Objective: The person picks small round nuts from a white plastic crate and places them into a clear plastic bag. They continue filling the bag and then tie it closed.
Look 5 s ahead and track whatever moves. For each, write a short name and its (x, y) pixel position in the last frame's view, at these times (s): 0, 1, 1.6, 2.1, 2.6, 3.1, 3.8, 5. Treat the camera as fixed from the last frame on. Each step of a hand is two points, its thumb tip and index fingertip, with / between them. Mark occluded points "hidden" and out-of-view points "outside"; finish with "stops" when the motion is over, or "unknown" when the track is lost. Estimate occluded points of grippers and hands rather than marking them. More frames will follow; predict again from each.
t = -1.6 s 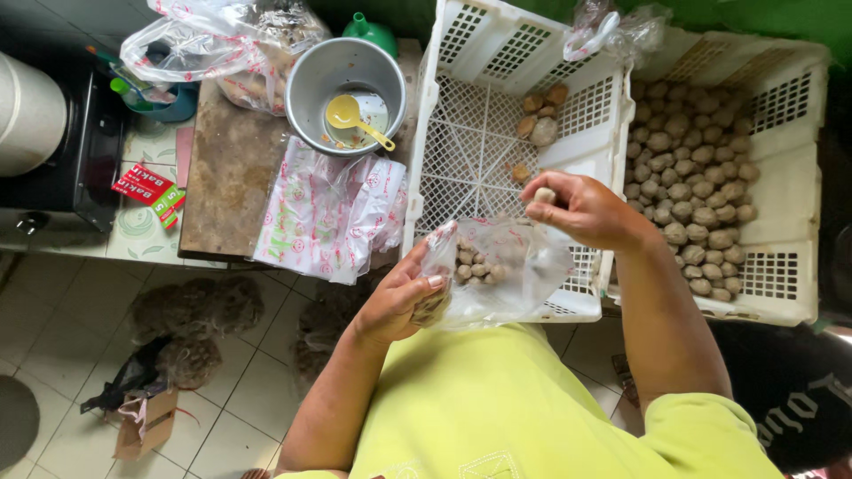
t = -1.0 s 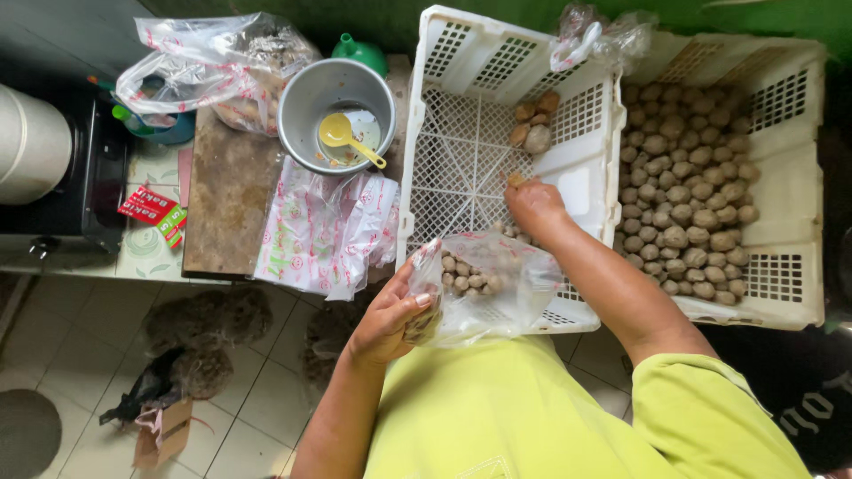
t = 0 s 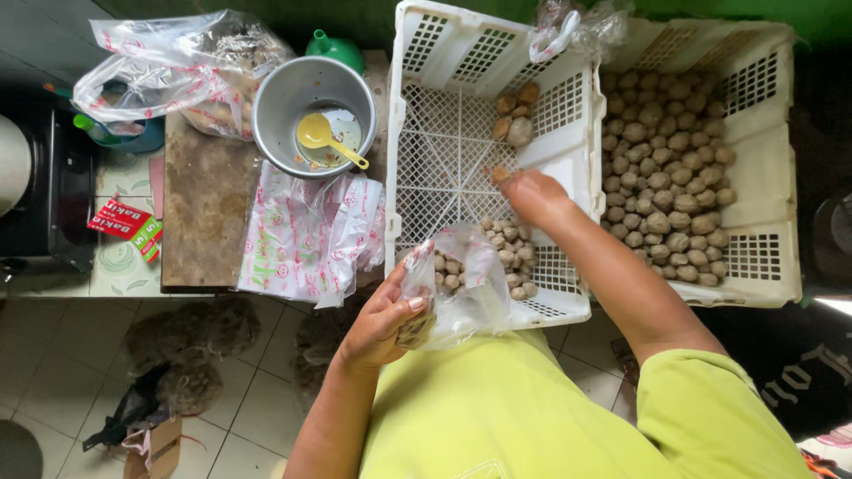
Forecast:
left hand: (421, 303)/(430, 248) (417, 303)/(424, 247) (421, 297)/(427, 240) (421, 297)/(425, 244) (410, 311)/(426, 301) (419, 299)/(427, 245) (422, 293)/(422, 250) (419, 298)/(428, 241)
right hand: (509, 196)/(503, 192) (524, 172)/(517, 167) (511, 174)/(510, 175) (482, 237)/(486, 226) (488, 232)/(480, 223) (481, 225)/(479, 229) (503, 256)/(497, 243) (512, 234)/(509, 223)

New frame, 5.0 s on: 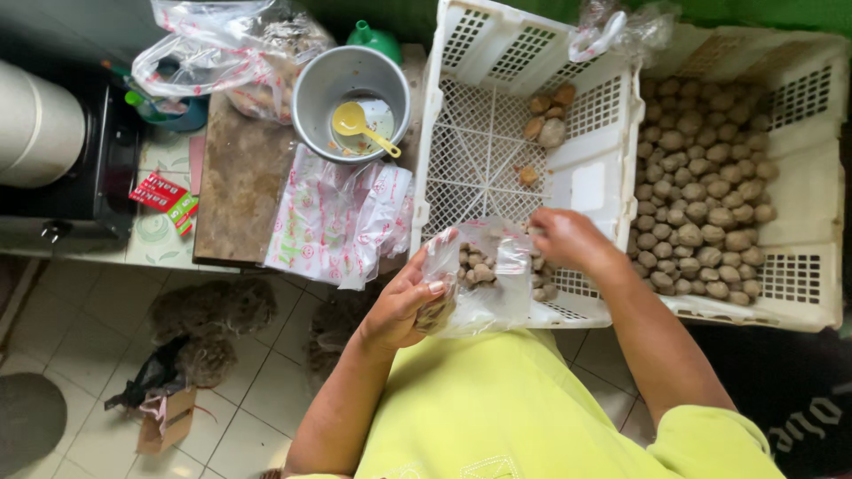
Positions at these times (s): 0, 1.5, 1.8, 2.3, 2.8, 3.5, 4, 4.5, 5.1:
right hand: (537, 235)/(535, 224) (542, 254)/(542, 252) (541, 226)/(543, 211) (541, 204)/(539, 193) (540, 210)/(541, 197) (536, 224)/(529, 210) (528, 194)/(533, 182) (535, 202)/(537, 189) (540, 217)/(541, 208)

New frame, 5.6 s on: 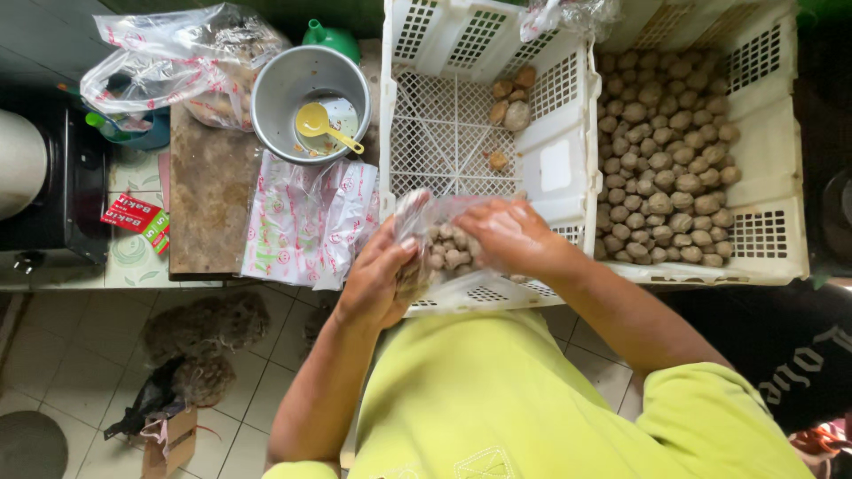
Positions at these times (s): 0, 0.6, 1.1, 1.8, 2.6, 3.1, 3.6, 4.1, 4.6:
clear plastic bag of nuts: (450, 247) (490, 162) (484, 164) (481, 162) (479, 156) (480, 164) stops
left hand: (415, 243)/(426, 194) (462, 159)/(469, 124) (464, 170)/(467, 136) (459, 159)/(470, 138) (456, 176)/(463, 145) (467, 166)/(465, 130) (459, 172)/(459, 138) stops
right hand: (478, 258)/(457, 220) (530, 177)/(531, 143) (471, 235)/(469, 235) (480, 255)/(479, 252) (480, 177)/(474, 160) (481, 229)/(466, 207) (490, 264)/(482, 253) (470, 231)/(476, 228) (473, 259)/(463, 251)

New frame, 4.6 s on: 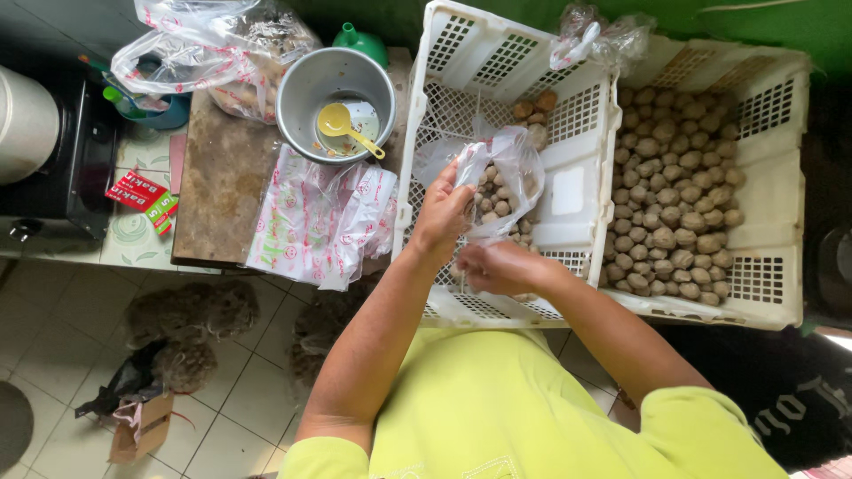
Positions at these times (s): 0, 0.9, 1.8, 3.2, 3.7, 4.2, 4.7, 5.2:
right hand: (478, 275)/(469, 265) (472, 251)/(465, 254) (501, 247)/(488, 236) (537, 281)/(525, 254) (513, 240)/(509, 235) (528, 261)/(518, 254) (515, 246)/(512, 235) (511, 246)/(507, 234)

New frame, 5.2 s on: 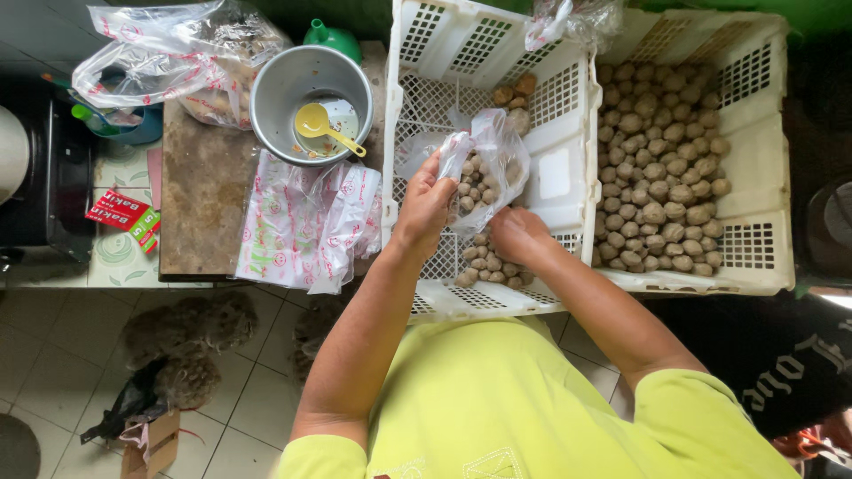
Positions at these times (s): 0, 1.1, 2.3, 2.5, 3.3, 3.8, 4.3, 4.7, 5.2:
left hand: (457, 184)/(463, 142) (443, 176)/(440, 133) (443, 182)/(444, 142) (448, 183)/(451, 141) (467, 184)/(470, 146) (461, 190)/(463, 145) (436, 178)/(435, 138) (442, 176)/(441, 136) (449, 178)/(448, 136)
right hand: (502, 233)/(497, 222) (515, 232)/(505, 217) (506, 237)/(498, 233) (496, 222)/(487, 212) (520, 255)/(507, 243) (501, 198)/(496, 181) (503, 219)/(500, 214) (501, 222)/(500, 221) (498, 238)/(498, 228)

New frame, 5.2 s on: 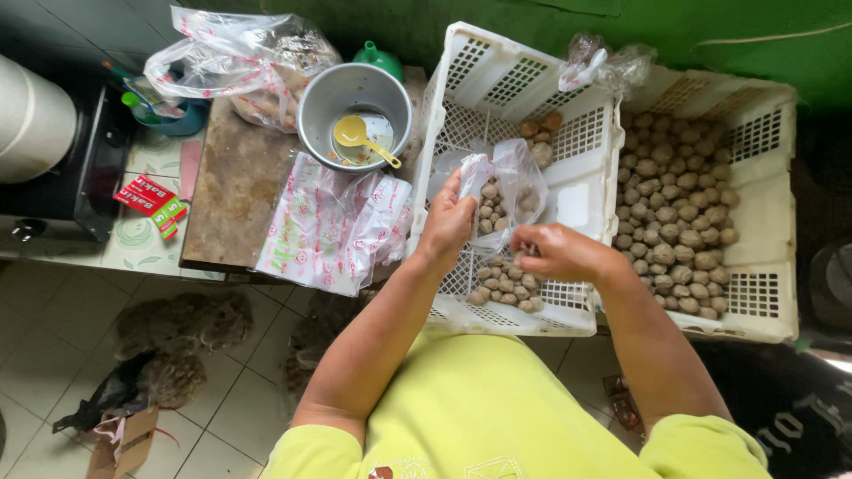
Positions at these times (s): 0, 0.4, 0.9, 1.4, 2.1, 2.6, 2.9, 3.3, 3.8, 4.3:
right hand: (515, 263)/(515, 253) (522, 255)/(516, 250) (513, 250)/(504, 243) (519, 248)/(508, 243) (503, 229)/(503, 210) (518, 251)/(509, 242) (507, 250)/(501, 234) (503, 264)/(486, 252) (502, 266)/(494, 250) (523, 276)/(516, 270)

